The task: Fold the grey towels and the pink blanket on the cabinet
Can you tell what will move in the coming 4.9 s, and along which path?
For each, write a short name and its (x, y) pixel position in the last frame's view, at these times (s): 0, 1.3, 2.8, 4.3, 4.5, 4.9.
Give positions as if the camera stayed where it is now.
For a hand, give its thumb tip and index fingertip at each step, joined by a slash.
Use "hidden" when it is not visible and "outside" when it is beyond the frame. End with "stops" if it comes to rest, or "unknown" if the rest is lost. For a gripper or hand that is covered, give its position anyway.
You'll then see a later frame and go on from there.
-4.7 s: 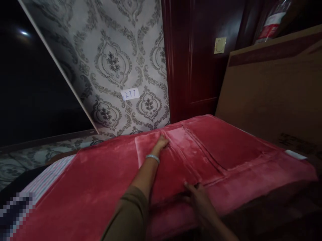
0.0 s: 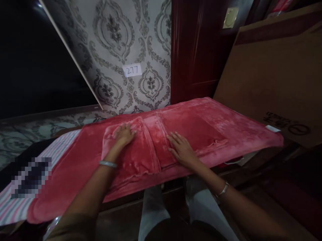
left hand: (133, 128)/(128, 125) (144, 136)/(141, 133) (141, 122)/(139, 122) (160, 113)/(156, 108) (171, 122)/(168, 116) (169, 126)/(167, 121)
right hand: (169, 149)/(166, 139) (176, 153)/(171, 144) (178, 161)/(170, 152) (181, 155)/(175, 145) (185, 146)/(183, 134) (185, 152)/(181, 141)

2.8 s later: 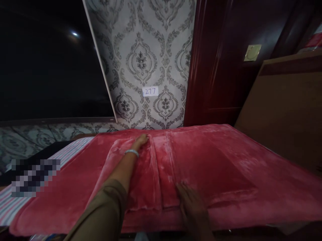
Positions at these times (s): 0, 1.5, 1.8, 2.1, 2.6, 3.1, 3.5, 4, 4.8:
left hand: (150, 138)/(148, 138) (171, 133)/(168, 127) (183, 145)/(180, 137) (179, 149)/(178, 143) (145, 140)/(145, 139) (140, 138)/(140, 138) (143, 136)/(143, 139) (147, 135)/(148, 137) (152, 138)/(153, 139)
right hand: (185, 199)/(176, 184) (189, 194)/(183, 177) (196, 181)/(194, 164) (196, 188)/(192, 172) (196, 187)/(192, 173) (155, 213)/(146, 194) (155, 205)/(148, 194) (160, 202)/(151, 197) (160, 201)/(153, 197)

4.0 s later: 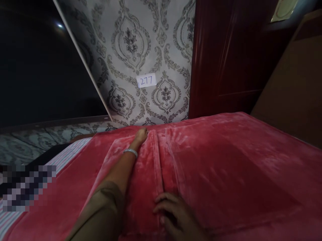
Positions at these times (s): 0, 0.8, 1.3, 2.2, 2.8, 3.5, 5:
pink fleece blanket: (170, 174) (171, 174) (174, 171) (173, 167) (173, 167) (172, 169) (174, 171)
left hand: (147, 132)/(148, 134) (153, 135)/(153, 136) (158, 144)/(156, 136) (167, 178)/(163, 161) (113, 195)/(115, 180) (153, 238)/(154, 211) (156, 231)/(163, 218)
right hand: (163, 220)/(151, 214) (163, 217)/(154, 214) (175, 182)/(174, 162) (173, 196)/(173, 177) (166, 221)/(151, 206) (178, 229)/(161, 203) (161, 154)/(160, 152)

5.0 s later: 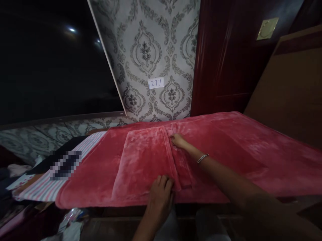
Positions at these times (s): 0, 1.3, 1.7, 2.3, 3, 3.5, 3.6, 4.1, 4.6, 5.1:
pink fleece blanket: (179, 157) hidden (185, 161) (187, 159) (183, 156) (181, 155) (178, 154) (179, 154) (197, 140) (207, 152)

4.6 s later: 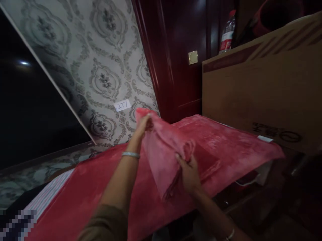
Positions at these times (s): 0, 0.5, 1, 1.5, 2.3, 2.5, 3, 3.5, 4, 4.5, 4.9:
pink fleece blanket: (169, 154) (185, 158) (185, 153) (181, 157) (182, 155) (180, 155) (162, 154) (134, 133) (152, 190) (148, 191) (148, 191)
left hand: (152, 117)/(153, 121) (175, 138)/(174, 134) unknown
right hand: (175, 156)/(177, 149) (214, 154)/(206, 154) (215, 155)/(216, 154) (212, 159)/(215, 158) (208, 156)/(211, 152) (208, 157)/(211, 153) (204, 134)/(202, 123) (187, 128)/(181, 109) (206, 196)/(195, 185) (180, 201)/(167, 184) (172, 210)/(163, 191)

